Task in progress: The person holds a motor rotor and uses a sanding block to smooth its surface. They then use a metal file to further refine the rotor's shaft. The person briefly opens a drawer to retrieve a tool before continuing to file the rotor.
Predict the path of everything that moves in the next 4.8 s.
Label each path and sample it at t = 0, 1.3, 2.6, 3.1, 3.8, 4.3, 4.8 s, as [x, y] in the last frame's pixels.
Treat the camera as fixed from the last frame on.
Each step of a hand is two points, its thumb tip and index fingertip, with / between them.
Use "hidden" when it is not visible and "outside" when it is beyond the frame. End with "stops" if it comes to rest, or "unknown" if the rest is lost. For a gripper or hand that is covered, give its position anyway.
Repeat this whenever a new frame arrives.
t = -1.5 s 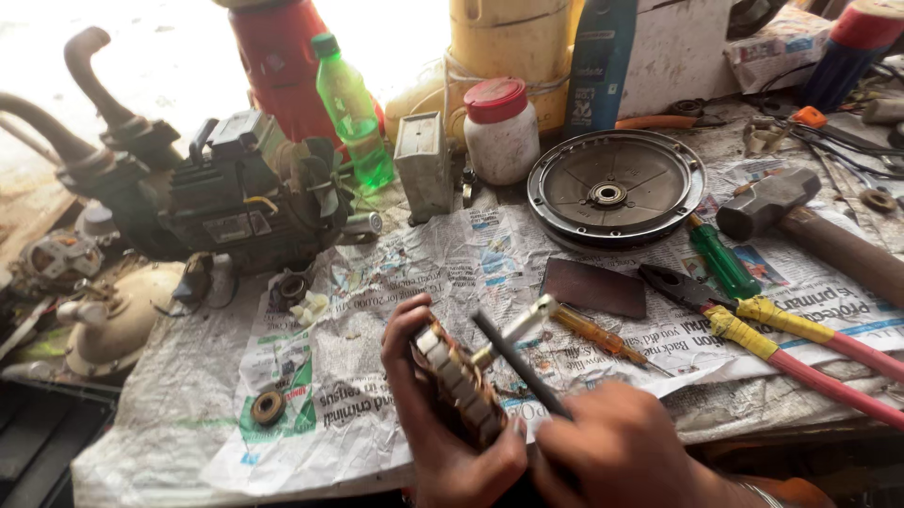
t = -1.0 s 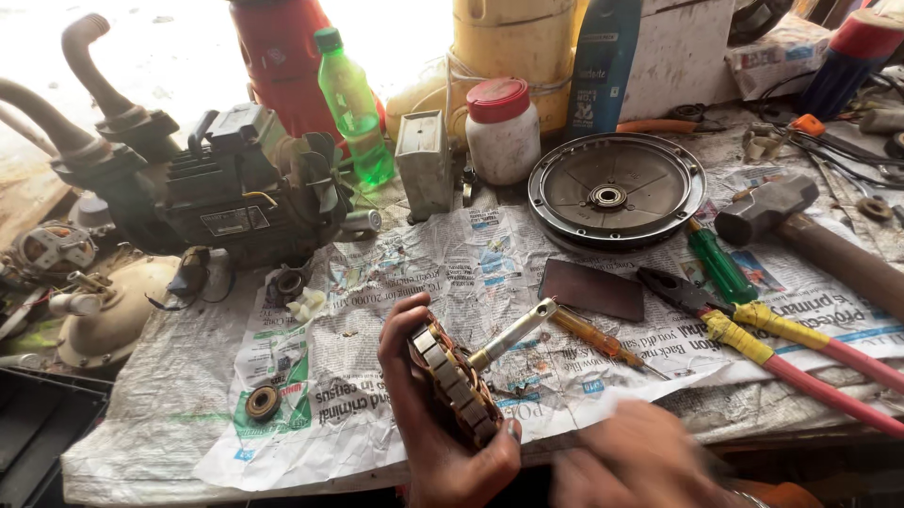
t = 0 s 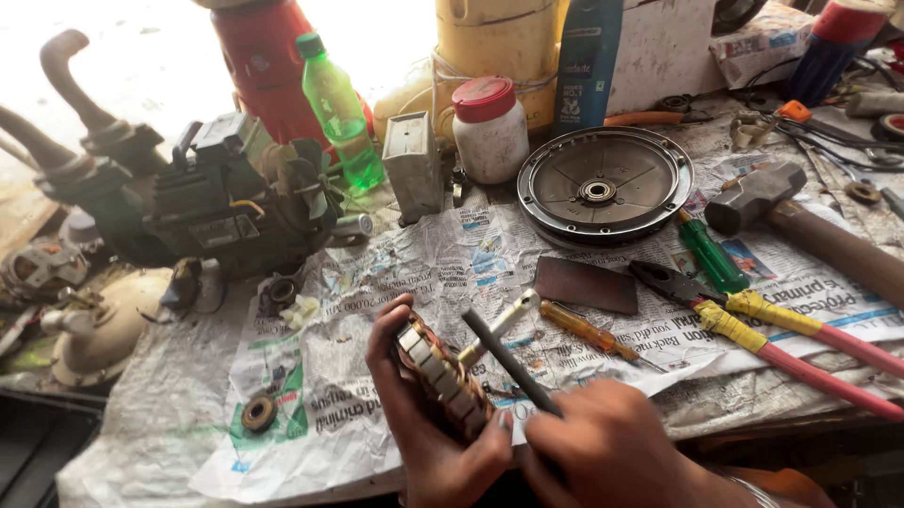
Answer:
dark metal file: [513, 364] [582, 469] hidden [516, 368] [537, 364] [545, 357] [524, 368]
left hand: [492, 416]/[399, 308] [477, 416]/[386, 300] [480, 406]/[393, 297] [497, 406]/[381, 299] [491, 387]/[394, 300] [501, 392]/[399, 295] [499, 406]/[406, 301]
right hand: [546, 460]/[573, 453] [563, 487]/[590, 471] [541, 476]/[592, 472] [553, 457]/[575, 454] [551, 439]/[580, 448] [550, 432]/[573, 437] [546, 449]/[579, 455]

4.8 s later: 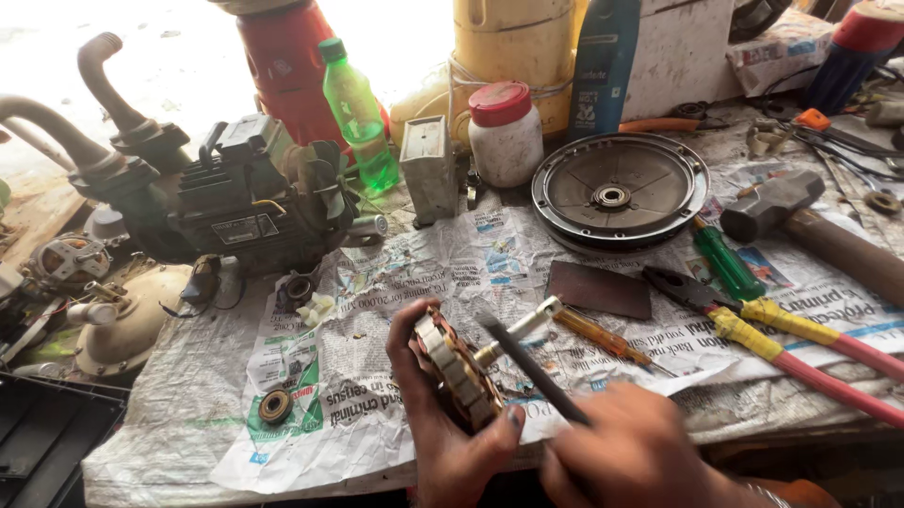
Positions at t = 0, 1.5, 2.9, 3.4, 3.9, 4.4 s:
dark metal file: [535, 371] [518, 373] hidden [546, 386] [553, 390] hidden
right hand: [556, 452]/[589, 459] [552, 476]/[581, 462] [564, 474]/[606, 466] [562, 480]/[592, 480] [558, 458]/[590, 462] [557, 474]/[597, 471]

